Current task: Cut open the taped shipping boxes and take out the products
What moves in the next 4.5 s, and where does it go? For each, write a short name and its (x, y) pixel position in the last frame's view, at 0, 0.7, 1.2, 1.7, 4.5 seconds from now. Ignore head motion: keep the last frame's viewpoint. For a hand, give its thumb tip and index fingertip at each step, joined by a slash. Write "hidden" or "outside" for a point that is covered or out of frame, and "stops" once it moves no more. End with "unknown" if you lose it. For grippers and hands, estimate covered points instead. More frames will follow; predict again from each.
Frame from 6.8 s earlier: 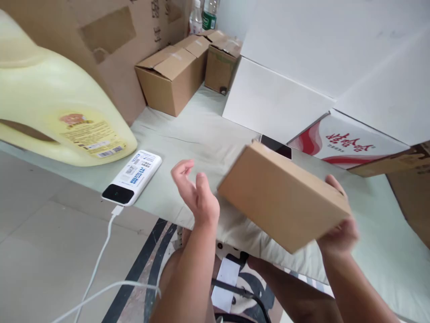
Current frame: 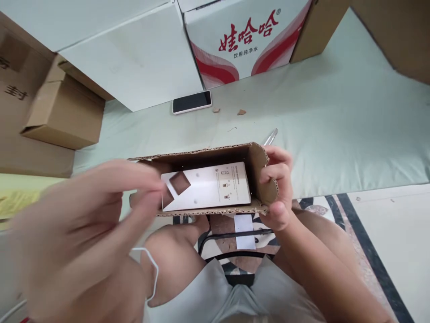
plain cardboard box with barcode sticker: (208, 179) (198, 177) (227, 185) (200, 133) (197, 154)
white Super Meal product box: (205, 187) hidden hidden hidden (303, 30)
right hand: (273, 207)/(256, 184) (273, 210)/(267, 193) (311, 195)/(297, 191) (230, 157)/(223, 132) (300, 48)/(297, 52)

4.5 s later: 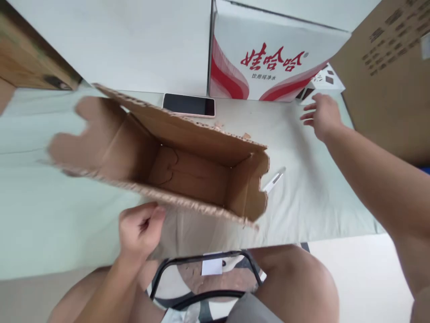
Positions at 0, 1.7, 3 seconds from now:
plain cardboard box with barcode sticker: (181, 166) (338, 68) hidden
printed coconut cardboard box: (34, 54) (34, 54) (4, 28)
left hand: (162, 206)/(143, 236) (165, 206)/(142, 233) (85, 243)/(63, 286)
right hand: (317, 97)/(309, 98) (361, 69)/(328, 89) outside

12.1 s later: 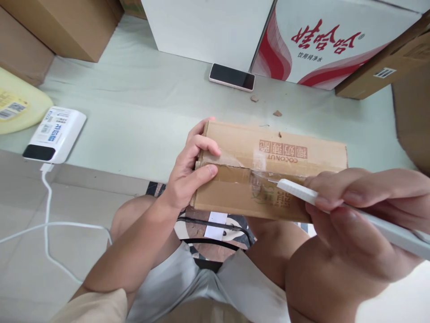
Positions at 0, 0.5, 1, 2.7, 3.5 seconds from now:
printed coconut cardboard box: (270, 172) (271, 172) (271, 170) (271, 166) (276, 165)
white utility knife: (349, 215) hidden hidden hidden outside
left hand: (217, 173)/(217, 158) (217, 172)/(217, 158) (215, 172)/(217, 155) (213, 165)/(214, 146) (214, 167)/(206, 132)

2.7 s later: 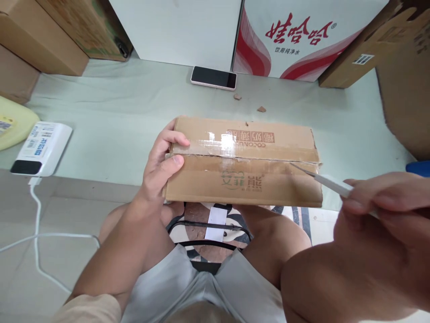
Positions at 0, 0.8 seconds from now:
left hand: (181, 166)/(184, 147) (180, 168)/(173, 134)

